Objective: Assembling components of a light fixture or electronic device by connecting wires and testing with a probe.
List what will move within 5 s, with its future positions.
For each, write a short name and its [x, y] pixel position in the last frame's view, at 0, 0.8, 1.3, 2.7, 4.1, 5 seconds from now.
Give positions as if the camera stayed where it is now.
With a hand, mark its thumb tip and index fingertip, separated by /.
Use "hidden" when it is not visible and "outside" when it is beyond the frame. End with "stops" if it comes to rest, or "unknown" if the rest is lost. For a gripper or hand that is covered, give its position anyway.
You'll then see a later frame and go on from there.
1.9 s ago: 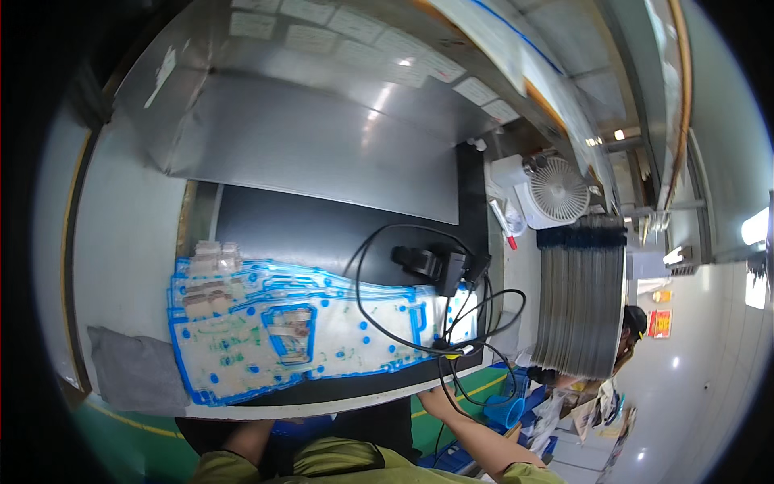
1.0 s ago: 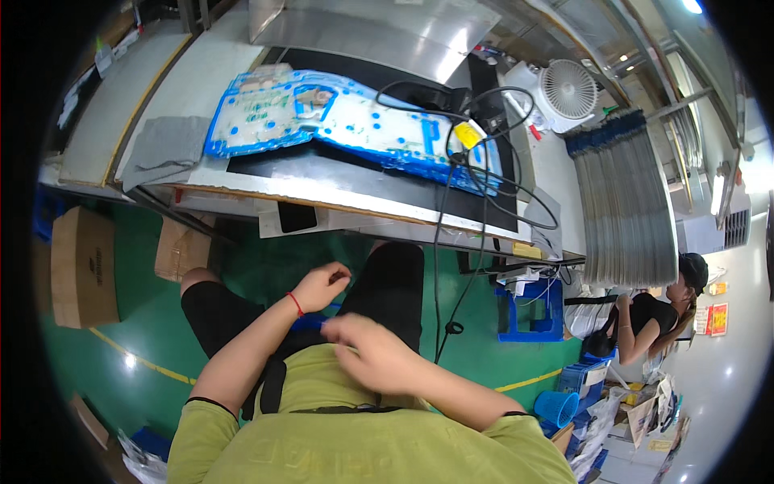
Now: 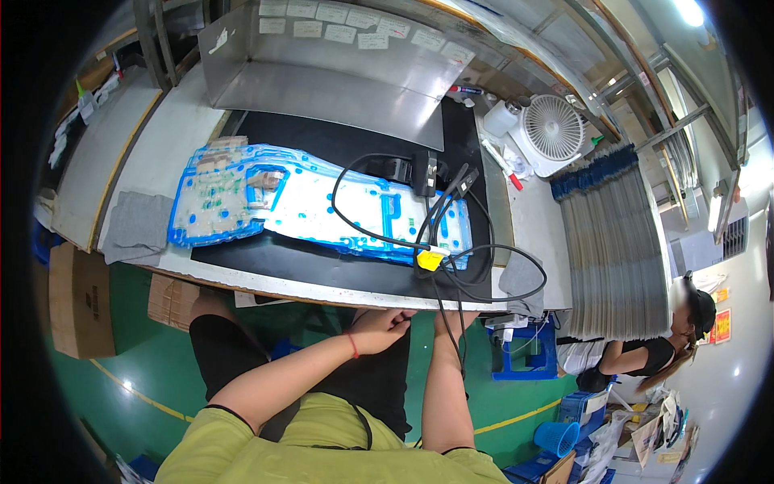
green drink carton: hidden hidden [332, 358] [306, 352] [291, 347] [292, 348]
left hand: [404, 325]/[407, 315] [402, 296]/[407, 287] [322, 343]/[339, 323] [296, 353]/[294, 326] [281, 349]/[275, 328] [283, 353]/[276, 328]
right hand: [452, 285]/[464, 278] [461, 298]/[471, 287] [352, 348]/[352, 325] [320, 350]/[321, 345] [511, 409]/[512, 422] [351, 384]/[347, 385]

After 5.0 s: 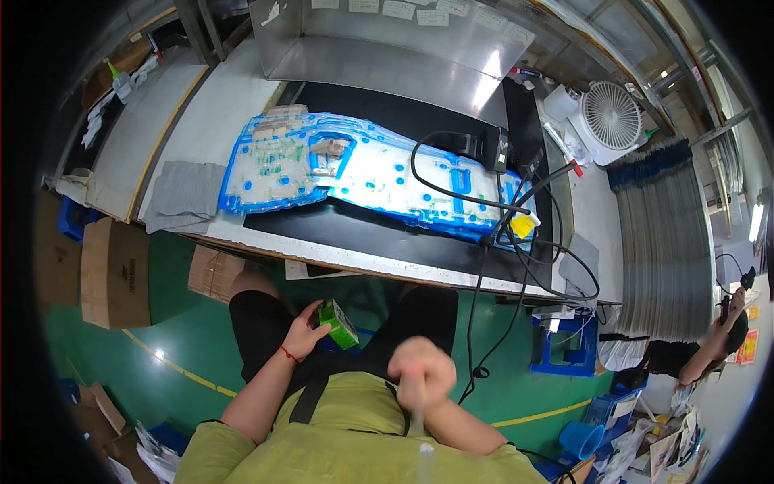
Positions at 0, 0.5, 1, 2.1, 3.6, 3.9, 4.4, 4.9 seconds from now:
green drink carton: [337, 324] [338, 325] [336, 326] [337, 329] [358, 354] [357, 352] [354, 411] [366, 424]
clear drinking straw: [420, 423] [436, 439] [456, 458] [438, 462] [378, 363] [376, 360] hidden hidden
left hand: [328, 329]/[323, 304] [327, 330]/[323, 304] [328, 332]/[322, 303] [330, 341]/[323, 306] [363, 381]/[353, 327] [365, 378]/[352, 329] [355, 430]/[352, 373] outside/[325, 462]
right hand: [404, 362]/[400, 362] [501, 291]/[510, 290] [408, 419]/[415, 380] [434, 444]/[436, 443] [379, 342]/[374, 341] [377, 343]/[372, 340] [367, 400]/[350, 398] [437, 483]/outside

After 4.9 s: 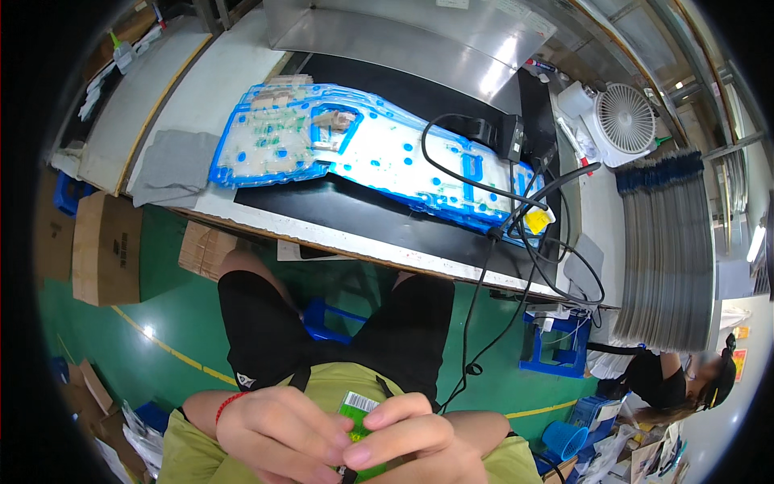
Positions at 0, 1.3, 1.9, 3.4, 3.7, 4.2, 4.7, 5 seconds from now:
green drink carton: [360, 430] [363, 428] [364, 434] [362, 433] [365, 436] [365, 435] [389, 293] [435, 265]
left hand: outside/[314, 468] outside outside outside outside outside [386, 323]/[383, 274] [442, 268]/[444, 243]
right hand: outside [503, 470]/outside [504, 454]/outside outside outside outside [410, 392]/[421, 364] [387, 409]/[386, 400]

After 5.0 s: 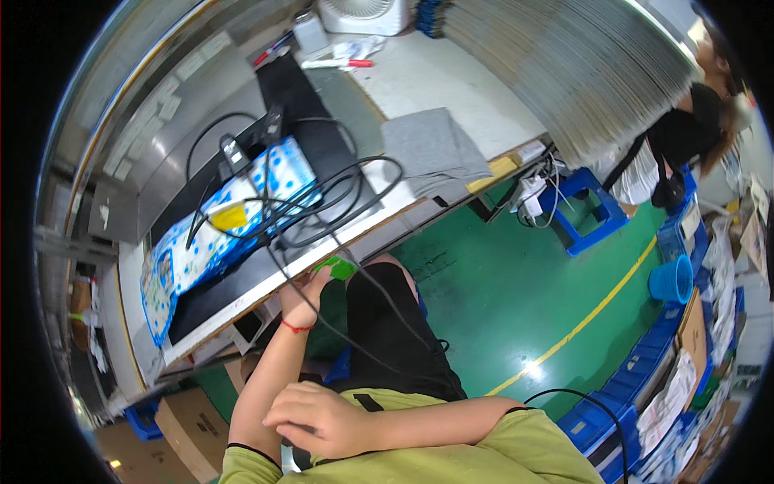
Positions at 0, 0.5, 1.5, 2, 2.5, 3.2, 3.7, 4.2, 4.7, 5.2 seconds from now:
green drink carton: [337, 267] [370, 240] hidden hidden hidden hidden hidden hidden hidden hidden
black cable with yellow tag: [229, 217] [229, 217] [229, 217] [229, 217] [219, 220] [178, 202] [274, 165] [324, 149] [282, 196] [252, 195]
black strap-mounted camera with cable: [271, 123] [271, 123] [271, 123] [271, 123] [271, 123] [271, 123] [271, 123] [230, 147] [258, 136] [241, 132]
left hand: [327, 271]/[314, 250] [320, 250]/[318, 234] [367, 344]/[354, 321] [302, 359]/[309, 349] [204, 198]/[201, 189] [138, 58]/[122, 39] [273, 293]/[236, 193] [216, 244]/[209, 225] [150, 275]/[152, 256] [133, 319]/[149, 314]
right hand: [285, 429]/[273, 422] [305, 400]/[299, 393] [364, 324]/[359, 295] [323, 407]/[312, 391] [283, 294]/[266, 274] [198, 136]/[224, 92] outside outside [467, 68]/[489, 32] [306, 194]/[300, 138]

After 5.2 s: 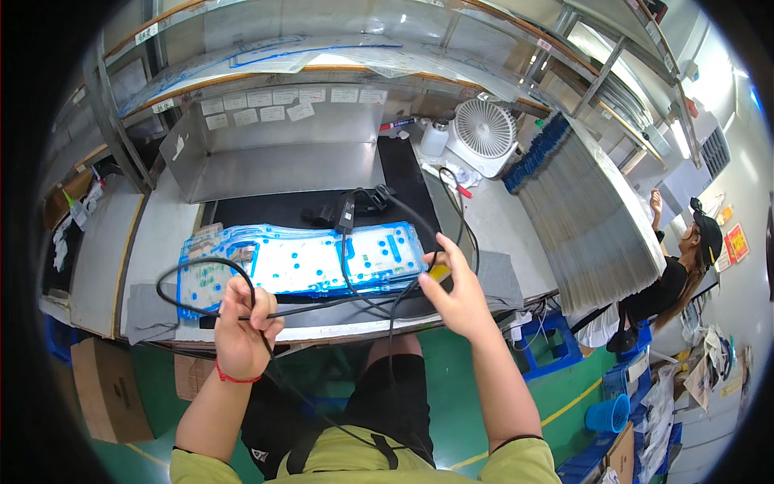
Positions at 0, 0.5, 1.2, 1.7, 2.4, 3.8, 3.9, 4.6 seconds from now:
black cable with yellow tag: [438, 273] [444, 263] [453, 270] [441, 291] [418, 298] [389, 314] [392, 317] [419, 336]
black strap-mounted camera with cable: [377, 197] [419, 201] [432, 207] [428, 225] hidden [491, 338] [486, 336] [431, 337]
left hand: [218, 290]/[241, 297] [207, 287]/[212, 281] [265, 361]/[254, 318] [364, 271]/[382, 267] [428, 192]/[415, 226] [350, 194]/[373, 204] [355, 198]/[377, 209] [501, 259]/[523, 228]
right hand: [427, 279]/[440, 241] [482, 245]/[470, 243] [476, 269]/[492, 245] [452, 262]/[459, 237] [484, 264]/[472, 259] [649, 242]/[641, 206] [643, 241]/[634, 205] [517, 258]/[484, 231]

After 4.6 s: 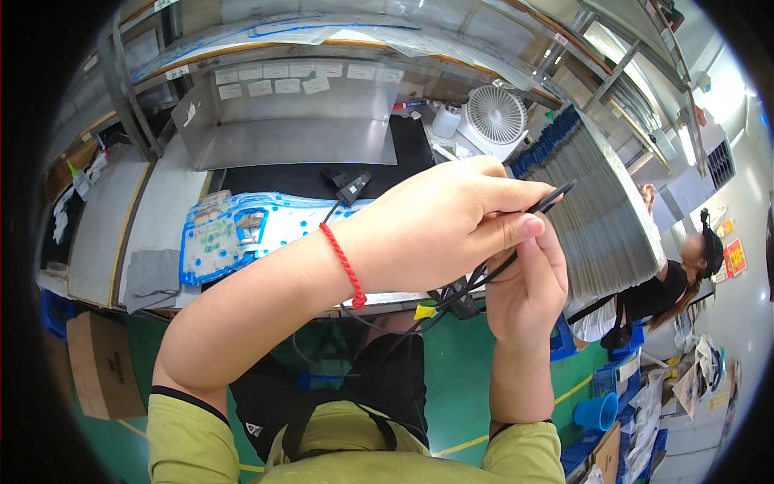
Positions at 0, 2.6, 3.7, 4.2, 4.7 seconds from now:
black cable with yellow tag: [424, 312] [462, 286] [444, 296] [413, 279] [415, 295]
black strap-mounted camera with cable: [460, 299] hidden [452, 373] [571, 401] [635, 407]
right hand: [538, 232]/[507, 204] [471, 408]/[446, 419] [579, 368]/[566, 359] unknown

